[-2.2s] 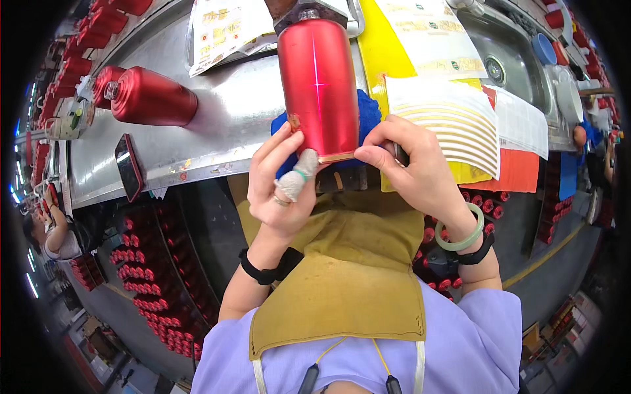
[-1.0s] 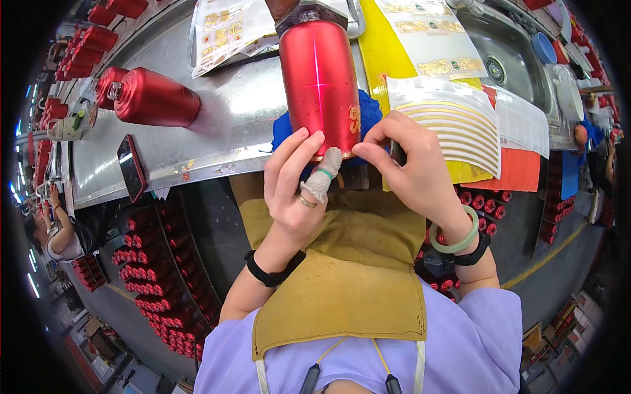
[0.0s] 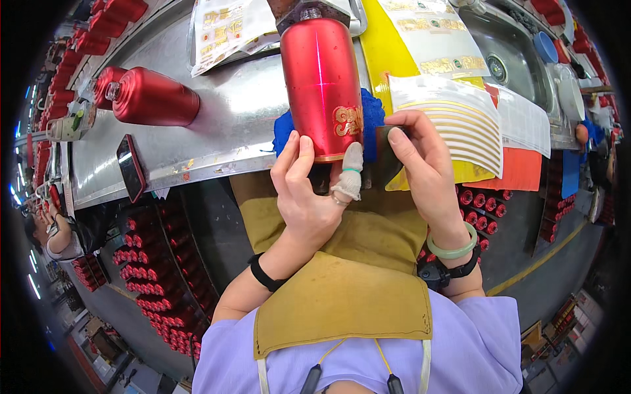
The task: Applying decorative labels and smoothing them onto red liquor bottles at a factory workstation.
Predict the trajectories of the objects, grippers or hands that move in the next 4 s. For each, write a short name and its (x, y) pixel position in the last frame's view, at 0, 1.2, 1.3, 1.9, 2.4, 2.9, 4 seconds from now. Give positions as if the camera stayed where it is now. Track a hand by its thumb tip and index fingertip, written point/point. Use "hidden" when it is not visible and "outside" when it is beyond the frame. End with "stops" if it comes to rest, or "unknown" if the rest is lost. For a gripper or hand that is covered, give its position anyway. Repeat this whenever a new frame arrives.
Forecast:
red liquor bottle: (321, 87) (318, 91) (316, 92) (317, 89) (312, 90) (308, 87) (322, 90)
dark green scraper card: (390, 153) (520, 109) (515, 105) hidden hidden hidden hidden
white cover paper: (523, 121) (527, 129) (527, 129) (531, 124) (552, 143) hidden hidden
thin gold trim strip: (329, 158) (324, 161) (323, 161) (323, 157) (319, 157) (312, 150) (332, 159)
left hand: (348, 162)/(305, 139) (316, 153)/(291, 112) (315, 153)/(290, 113) (316, 149)/(289, 111) (309, 149)/(286, 112) (303, 144)/(279, 107) (335, 152)/(287, 93)
right hand: (393, 131)/(385, 122) (510, 104)/(512, 98) (508, 101)/(508, 94) (520, 107)/(519, 104) (560, 161)/(562, 161) (559, 146)/(558, 149) (495, 61)/(496, 56)

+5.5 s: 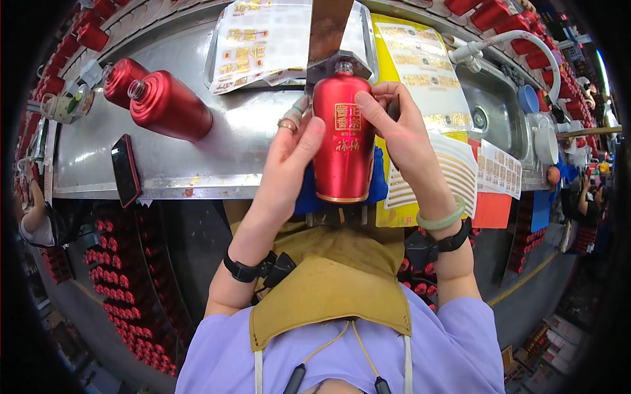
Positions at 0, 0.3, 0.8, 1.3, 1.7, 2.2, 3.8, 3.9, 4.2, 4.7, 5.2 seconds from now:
dark green scraper card: (392, 108) (391, 112) (389, 110) (390, 111) (383, 155) (363, 189) (361, 148) (356, 175) (350, 171) (340, 165) (330, 159)
thin gold trim strip: (342, 199) (343, 199) (339, 197) (338, 197) (338, 196) (326, 197) (337, 204) stops
left hand: (321, 121)/(314, 96) (347, 137)/(319, 98) (338, 129)/(318, 98) (334, 117)/(317, 92) (343, 135)/(316, 96) (336, 134)/(316, 96) (301, 120)/(295, 98) (287, 111)/(292, 96) (272, 108)/(287, 95) (247, 115)/(271, 102) (268, 118)/(293, 106)
right hand: (351, 100)/(368, 95) (345, 109)/(369, 94) (344, 108)/(366, 94) (349, 106)/(366, 94) (388, 140)/(385, 122) (361, 171)/(359, 156) (378, 165)/(358, 159) (378, 195)/(358, 191) (368, 91)/(356, 79) (358, 208)/(338, 209) (349, 162)/(337, 156)

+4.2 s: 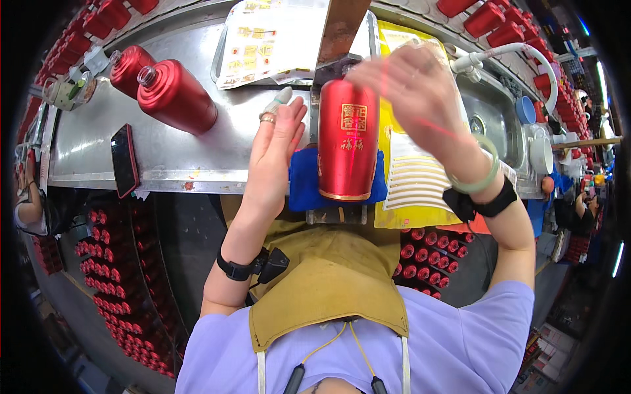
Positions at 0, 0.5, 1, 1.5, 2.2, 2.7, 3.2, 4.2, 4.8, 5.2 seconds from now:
red liquor bottle: (348, 138) (348, 138) (348, 138) (350, 154) (499, 263) (542, 186) (540, 171) (549, 180) stops
dark green scraper card: (354, 171) (344, 164) (335, 158) (446, 59) (523, 275) hidden hidden hidden hidden hidden
large white cup: (540, 153) (540, 153) (540, 153) (540, 153) (540, 153) (540, 153) (540, 153) (540, 153) (545, 138) (547, 137)
thin gold trim strip: (344, 197) (344, 197) (344, 197) (371, 233) hidden hidden hidden hidden hidden hidden
left hand: (280, 106)/(292, 95) (254, 111)/(277, 100) (275, 115)/(298, 105) (334, 131)/(341, 118) (445, 269)/(476, 175) (324, 101)/(331, 63) (326, 98)/(329, 70) (357, 90)/(352, 62) (343, 80)/(341, 53) (323, 89)/(321, 60)
right hand: (374, 94)/(364, 82) (360, 206)/(342, 206) (353, 162)/(342, 155) (408, 67)/(425, 43) (517, 259)/(517, 256) (553, 190)/(553, 191) (557, 169)/(556, 172) (562, 178)/(566, 184) (536, 141)/(540, 140) (534, 141)/(539, 138)

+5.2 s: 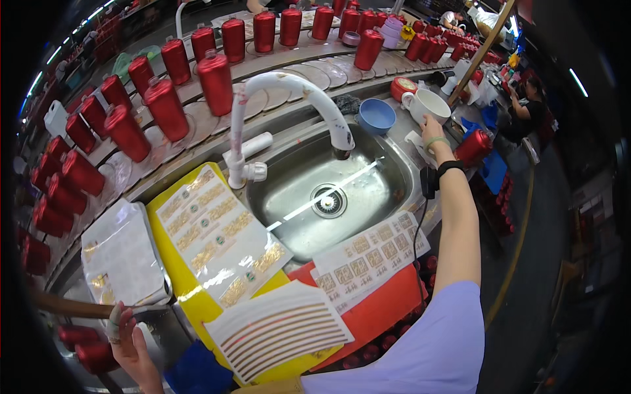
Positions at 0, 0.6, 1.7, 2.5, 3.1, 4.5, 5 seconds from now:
red liquor bottle: (97, 356) (97, 356) (145, 376) (173, 350) (172, 355) (167, 360) (157, 365)
dark green scraper card: hidden hidden (180, 393) (185, 361) (198, 363) (205, 368) (192, 357)
blue plastic bowl: (377, 115) (368, 124) (299, 244) stops
left hand: (136, 329)/(120, 309) (119, 370)/(100, 351) (123, 377)/(124, 349) (137, 329)/(147, 315) (134, 321)/(121, 308) (119, 283)/(117, 277) (99, 314)/(85, 293)
right hand: (422, 124)/(424, 115) (381, 140)/(380, 136) outside/(145, 361) (159, 361)/(162, 323) (180, 369)/(171, 324) (191, 380)/(177, 329) (211, 386)/(161, 375)

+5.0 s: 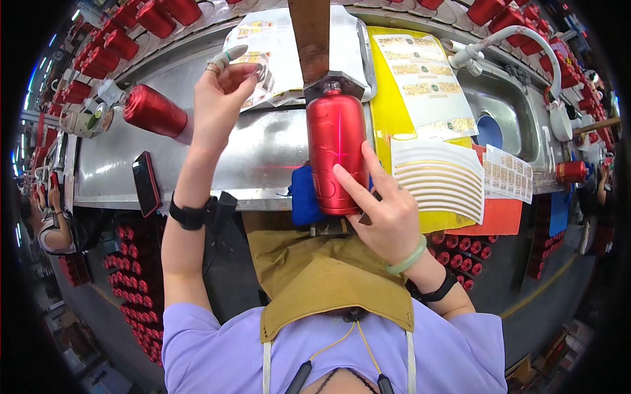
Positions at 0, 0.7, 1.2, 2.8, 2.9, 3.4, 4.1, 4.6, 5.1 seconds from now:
dark green scraper card: (391, 161) (399, 131) (380, 111) (387, 119) (390, 136) (387, 139) (385, 121) stops
gold two-character brand decal: (260, 75) (338, 136) (344, 145) stops
left hand: (255, 78)/(246, 53) (320, 183)/(347, 160) (354, 157)/(321, 119) (354, 162)/(321, 121) (331, 141)/(307, 114) (328, 131)/(313, 108) unknown
right hand: (360, 209)/(340, 164) (365, 127)/(370, 107) (337, 113)/(349, 97) (344, 115)/(350, 105) (352, 126)/(356, 107) (347, 136)/(358, 104) (343, 115)/(353, 106) (354, 105)/(353, 106) (345, 121)/(352, 107)

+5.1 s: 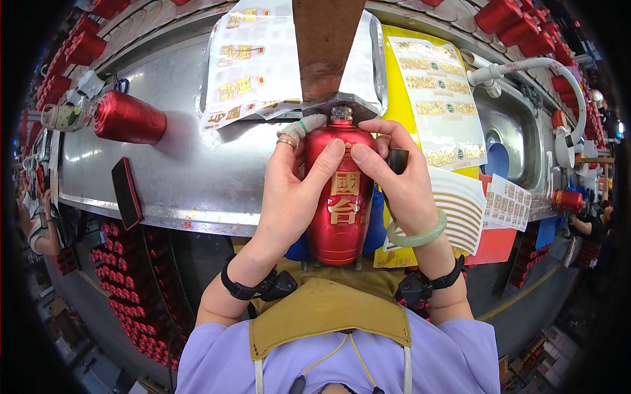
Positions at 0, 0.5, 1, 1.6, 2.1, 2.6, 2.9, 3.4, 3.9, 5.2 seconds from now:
dark green scraper card: (397, 161) (397, 159) (396, 155) (396, 153) (353, 135) (398, 141) (401, 144) (423, 152) (395, 183) (350, 238)
right hand: (350, 153)/(359, 131) (349, 153)/(359, 132) (347, 145)/(359, 132) (354, 141)/(361, 130) (356, 124)/(349, 118) (407, 126)/(392, 119) (405, 135)/(398, 112) (395, 147)/(402, 114) (363, 196)/(376, 147) (361, 261)/(346, 257)

